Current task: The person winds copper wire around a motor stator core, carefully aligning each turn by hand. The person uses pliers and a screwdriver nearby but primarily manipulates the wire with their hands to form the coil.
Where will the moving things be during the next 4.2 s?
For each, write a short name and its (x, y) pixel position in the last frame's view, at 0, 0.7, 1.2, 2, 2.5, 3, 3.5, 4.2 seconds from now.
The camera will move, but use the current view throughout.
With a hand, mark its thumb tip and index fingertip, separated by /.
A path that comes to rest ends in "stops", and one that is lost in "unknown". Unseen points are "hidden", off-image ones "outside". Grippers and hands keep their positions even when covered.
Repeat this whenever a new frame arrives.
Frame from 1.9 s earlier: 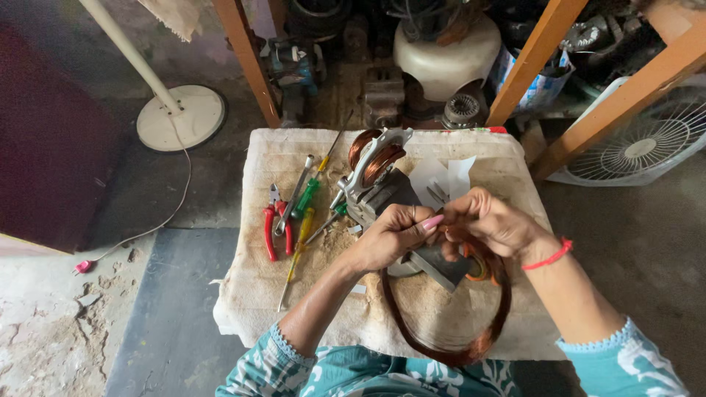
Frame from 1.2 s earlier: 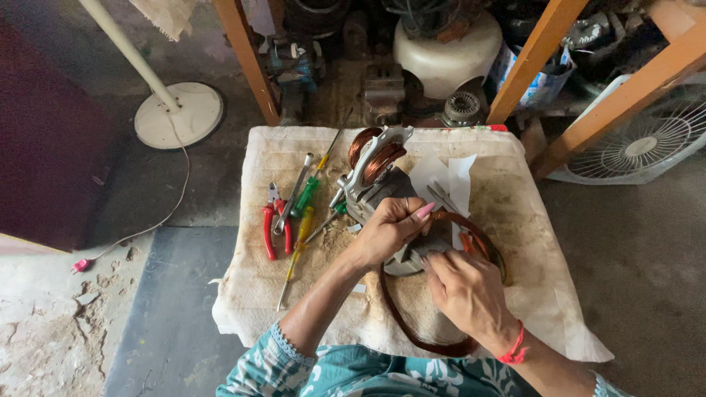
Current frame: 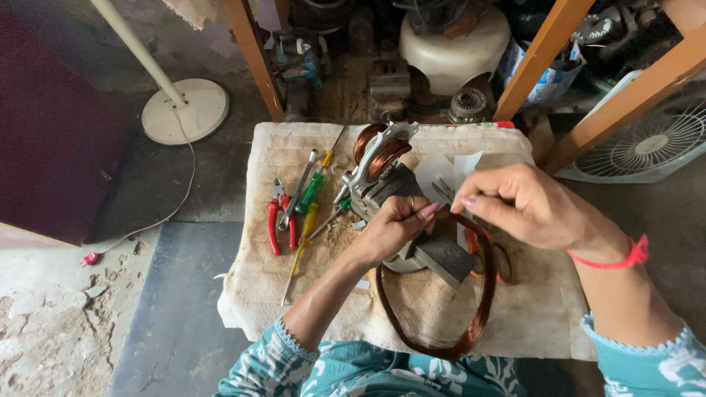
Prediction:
copper wire coil loop: (489, 289) (485, 291) (489, 296) (498, 300) (490, 290) (456, 350) (456, 337) (452, 299)
left hand: (434, 209)/(425, 233) (436, 212)/(428, 237) (435, 217)/(437, 241) (448, 220)/(440, 243) (432, 216)/(441, 221) (424, 210)/(432, 234) (424, 212)/(437, 234) (333, 181)/(350, 205)
right hand: (475, 213)/(465, 219) (454, 198)/(454, 195) (459, 170)/(461, 167) (440, 159)/(447, 158) (513, 164)/(514, 153) (441, 227)/(426, 215) (450, 230)/(425, 212) (526, 237)/(516, 237)

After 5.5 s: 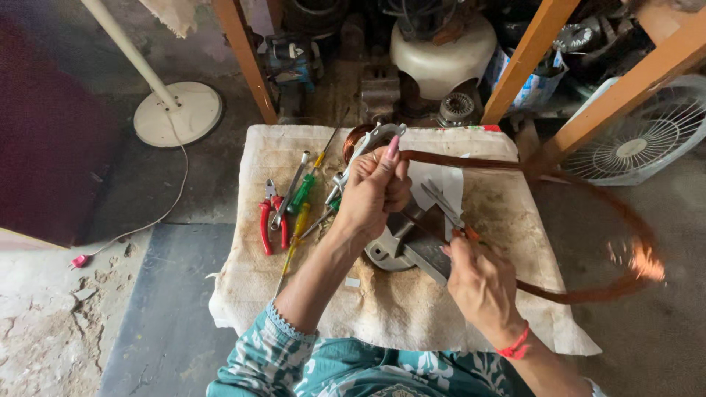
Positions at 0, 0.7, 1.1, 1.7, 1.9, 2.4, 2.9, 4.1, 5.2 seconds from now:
copper wire coil loop: (529, 169) (460, 216) (496, 266) (493, 308) (428, 320) (452, 284) (425, 280) (394, 321) (394, 320)
left hand: (391, 142)/(394, 176) (355, 160)/(364, 190) (413, 226)/(413, 254) (428, 238)/(425, 252) (436, 241)/(432, 260) (425, 264)/(417, 290) (400, 273)/(396, 291) (403, 231)/(398, 257) (401, 231)/(398, 254)
right hand: (452, 247)/(456, 252) (482, 293)/(479, 293) (410, 298)/(449, 217) (409, 293)/(435, 235) (425, 298)/(437, 235) (394, 200)/(367, 209) (338, 222)/(328, 212) (380, 168)/(370, 171) (390, 170)/(382, 162)

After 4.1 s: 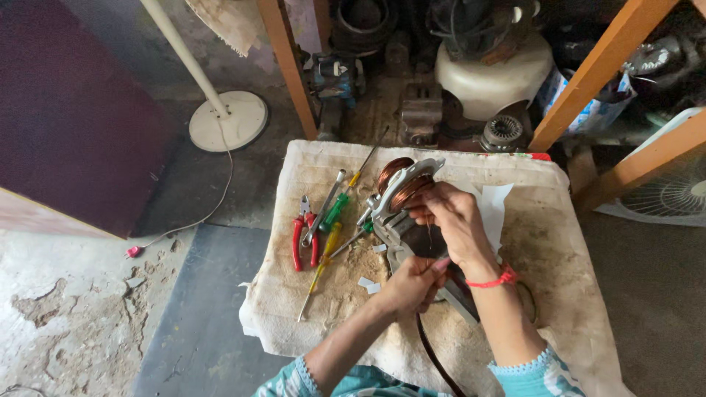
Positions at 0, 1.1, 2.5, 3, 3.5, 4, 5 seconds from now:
copper wire coil loop: (432, 355) (432, 353) (476, 344) (538, 306) (551, 292) (541, 260) (515, 248)
left hand: (446, 259)/(439, 286) (443, 258)/(439, 281) (421, 196)/(422, 217) (419, 194)/(422, 217) (425, 210)/(431, 209) (399, 246)/(409, 226) (376, 180)/(386, 176)
right hand: (427, 193)/(416, 195) (437, 195)/(429, 186) (449, 245)/(461, 211) (434, 267)/(437, 257) (451, 260)/(445, 250) (430, 227)/(434, 228) (418, 213)/(420, 214)

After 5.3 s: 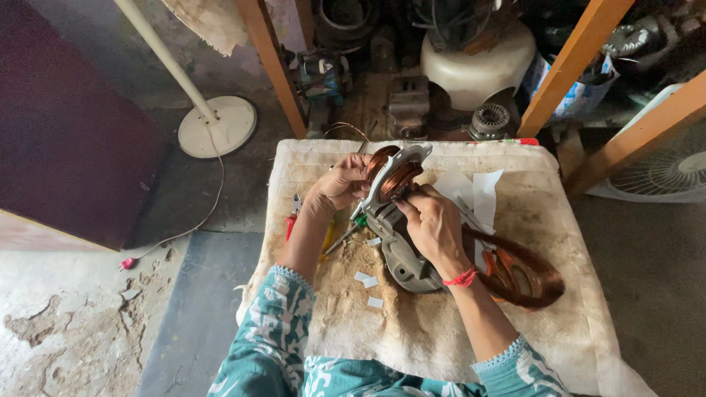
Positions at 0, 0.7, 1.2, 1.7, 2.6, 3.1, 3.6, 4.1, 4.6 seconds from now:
copper wire coil loop: (494, 241) (486, 243) (472, 231) (470, 228) (473, 221) (469, 221) (468, 223) (469, 221) (470, 216)

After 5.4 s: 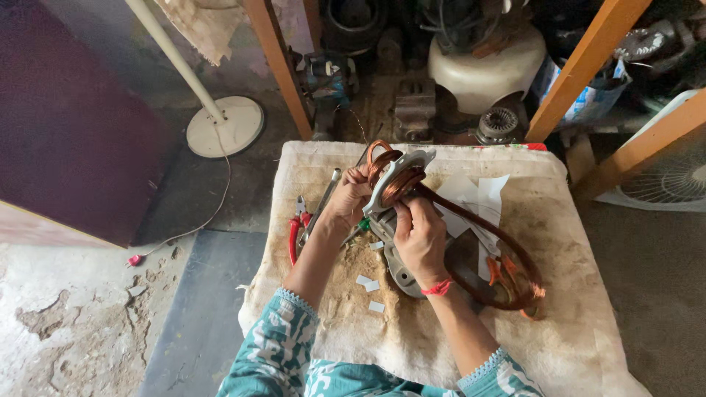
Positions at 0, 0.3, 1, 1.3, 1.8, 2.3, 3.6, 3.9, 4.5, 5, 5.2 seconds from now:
copper wire coil loop: (472, 217) (476, 216) (478, 210) (480, 210) (484, 208) (491, 207) (495, 212) (501, 204) (510, 212) (509, 216) (506, 226)
left hand: (378, 191)/(382, 175) (378, 190)/(383, 171) (374, 186)/(378, 166) (374, 182)/(377, 167) (376, 185)/(376, 173) (373, 189)/(380, 172) (374, 180)/(377, 173) (379, 182)/(385, 170) (383, 179)/(387, 164) (377, 176)/(371, 168) (374, 176)/(367, 166)
right hand: (400, 202)/(401, 201) (400, 203)/(403, 200) (399, 200)/(405, 207) (400, 201)/(407, 210) (393, 200)/(393, 197) (404, 210)/(400, 199) (399, 215)/(397, 209) (402, 210)/(400, 202) (422, 191)/(427, 178) (431, 192)/(426, 181) (428, 197)/(424, 184)

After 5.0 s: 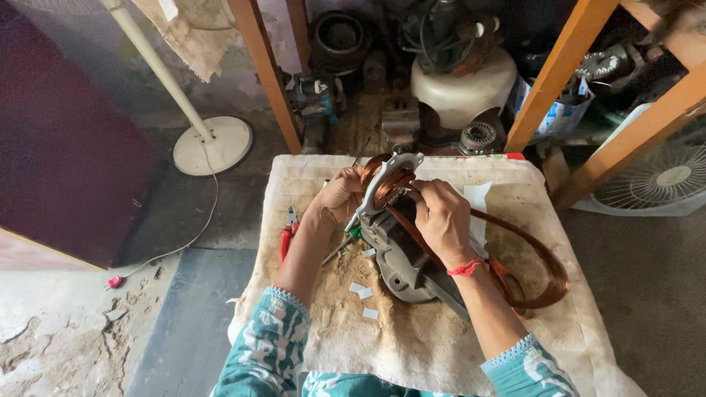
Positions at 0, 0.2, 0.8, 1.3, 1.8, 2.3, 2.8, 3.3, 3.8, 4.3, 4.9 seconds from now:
copper wire coil loop: (492, 219) (490, 229) (470, 211) (471, 210) (472, 215) (473, 212) (468, 206) stops
small white insulation paper piece: (368, 253) (368, 253) (368, 253) (380, 246) (394, 237) (412, 227) (410, 240) (401, 245) hidden hidden (397, 208)
left hand: (368, 185)/(362, 178) (365, 185)/(358, 176) (374, 189)/(380, 168) (377, 192)/(380, 171) (371, 198)/(371, 178) (366, 196)/(372, 175) (402, 244)/(407, 246) (395, 246)/(400, 256) (391, 245)/(394, 241) (385, 235)/(384, 235) (336, 197)/(333, 194)
right hand: (419, 195)/(414, 185) (417, 200)/(412, 188) (415, 253)/(412, 245) (361, 270)/(366, 252) (362, 273)/(356, 267) (421, 225)/(422, 219) (416, 246)/(414, 235) (407, 253)/(407, 240) (402, 245)/(399, 241) (395, 242)/(394, 237) (407, 208)/(406, 207)

